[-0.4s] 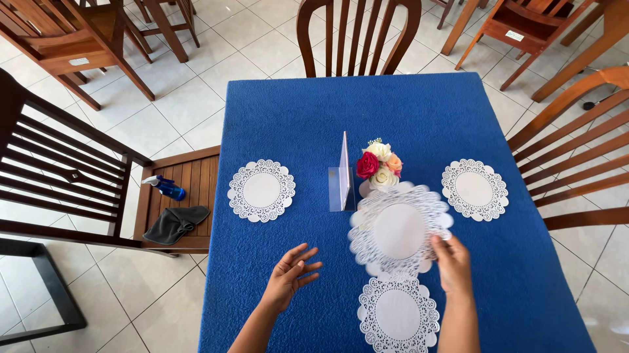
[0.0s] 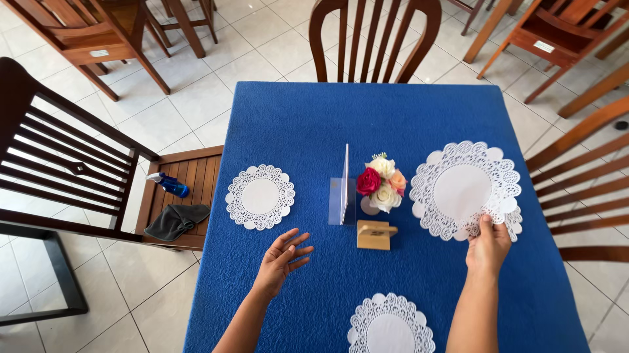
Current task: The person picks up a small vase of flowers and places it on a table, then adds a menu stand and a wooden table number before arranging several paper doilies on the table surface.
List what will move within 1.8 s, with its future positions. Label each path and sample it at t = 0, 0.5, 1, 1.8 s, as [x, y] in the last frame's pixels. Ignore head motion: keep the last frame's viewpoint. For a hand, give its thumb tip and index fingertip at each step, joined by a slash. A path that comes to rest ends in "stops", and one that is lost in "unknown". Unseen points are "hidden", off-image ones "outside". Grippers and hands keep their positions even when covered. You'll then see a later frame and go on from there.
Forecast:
white paper doily: [464, 191] [432, 126] [379, 112] [375, 114]
left hand: [293, 245]/[298, 230] [310, 210]/[313, 199] [307, 203]/[311, 194] [297, 210]/[301, 201]
right hand: [486, 215]/[484, 207] [449, 148]/[448, 143] [398, 128]/[397, 124] [404, 136]/[405, 133]

